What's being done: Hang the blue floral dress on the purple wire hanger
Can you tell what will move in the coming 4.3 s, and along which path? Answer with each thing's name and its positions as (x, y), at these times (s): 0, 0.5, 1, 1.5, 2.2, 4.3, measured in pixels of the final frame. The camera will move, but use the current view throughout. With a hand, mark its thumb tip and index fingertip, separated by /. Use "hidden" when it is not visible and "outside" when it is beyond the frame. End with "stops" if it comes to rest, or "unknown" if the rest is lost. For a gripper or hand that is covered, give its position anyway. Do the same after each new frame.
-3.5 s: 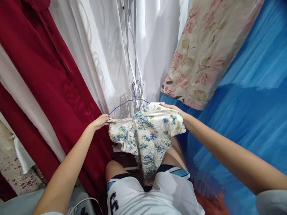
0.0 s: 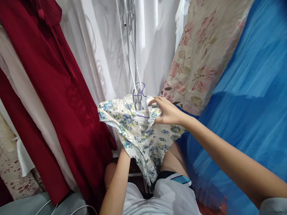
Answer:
blue floral dress: (143, 137) (144, 142) (143, 145) (147, 144) (145, 143) (154, 168)
right hand: (155, 120)/(149, 106) (152, 147)/(149, 137) (146, 156)/(150, 165) (149, 150)/(153, 159) (147, 115)/(149, 120) (168, 165)/(180, 166)

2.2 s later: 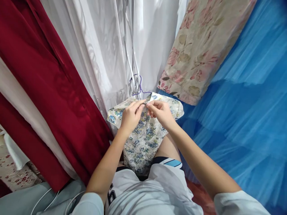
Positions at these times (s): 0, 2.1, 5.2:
blue floral dress: (143, 133) (153, 155) hidden
right hand: (146, 104)/(148, 110) (167, 152)/(178, 152) (161, 186)/(154, 138)

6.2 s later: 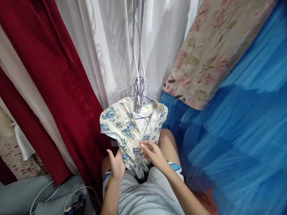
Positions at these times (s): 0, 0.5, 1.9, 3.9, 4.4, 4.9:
blue floral dress: (134, 136) (136, 135) (140, 130) (155, 162) (168, 142) (147, 136)
left hand: (122, 145)/(130, 142) (133, 151)/(133, 148) (143, 150)/(144, 150) (154, 139)/(155, 137) (152, 150)/(152, 144) (129, 126)/(128, 125)
right hand: (141, 145)/(140, 146) (142, 142)/(143, 146) (143, 106)/(142, 110) (155, 143)/(149, 145) (173, 115)/(179, 117) (149, 100)/(151, 102)

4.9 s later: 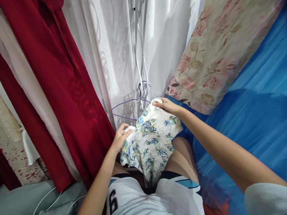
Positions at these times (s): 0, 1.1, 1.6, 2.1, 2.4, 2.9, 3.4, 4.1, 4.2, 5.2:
blue floral dress: (152, 142) (145, 135) (144, 136) (143, 137) (144, 140) (147, 141) (147, 137) (149, 135) (151, 136) (152, 136)
purple wire hanger: (139, 107) (139, 107) (147, 104) (154, 101) (149, 105) (149, 107) stops
left hand: (133, 131)/(131, 130) (123, 103)/(123, 103) unknown
right hand: (152, 105)/(154, 107) (172, 101)/(172, 107) (145, 147)/(143, 120) (172, 121)/(175, 103) (170, 121)/(170, 101) (177, 124)/(174, 107) (148, 146)/(149, 155) (157, 125)/(159, 132) (155, 108)/(155, 113) (155, 113)/(154, 120)

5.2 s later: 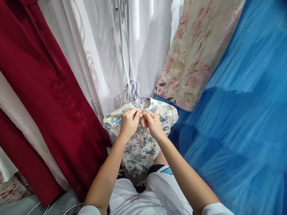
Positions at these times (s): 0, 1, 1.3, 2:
blue floral dress: (141, 136) (146, 140) (158, 142) (155, 169)
left hand: (142, 112)/(143, 114) (116, 132)/(116, 136) (135, 142)/(138, 144) (144, 168)/(139, 170)
right hand: (143, 113)/(142, 120) (154, 136)/(154, 143) (175, 138)/(172, 140) unknown

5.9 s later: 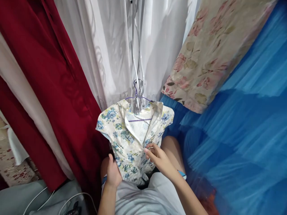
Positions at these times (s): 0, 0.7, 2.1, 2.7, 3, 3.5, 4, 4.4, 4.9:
blue floral dress: (135, 142) (134, 140) (136, 137) (137, 138) (137, 138) (135, 138) (135, 136) (138, 137) (138, 141)
left hand: (120, 149)/(127, 147) (133, 163)/(129, 157) (142, 158)/(143, 160) (142, 158)/(144, 159) (143, 159)/(145, 161) (143, 161)/(144, 161) (142, 156)/(142, 157) (142, 157)/(143, 158) (142, 108)/(142, 111)
right hand: (147, 150)/(146, 150) (141, 150)/(143, 155) (146, 148)/(147, 151) (142, 155)/(144, 157) (144, 151)/(148, 160) (143, 154)/(144, 158) (143, 118)/(143, 122) (144, 106)/(143, 108) (143, 112)/(144, 118)

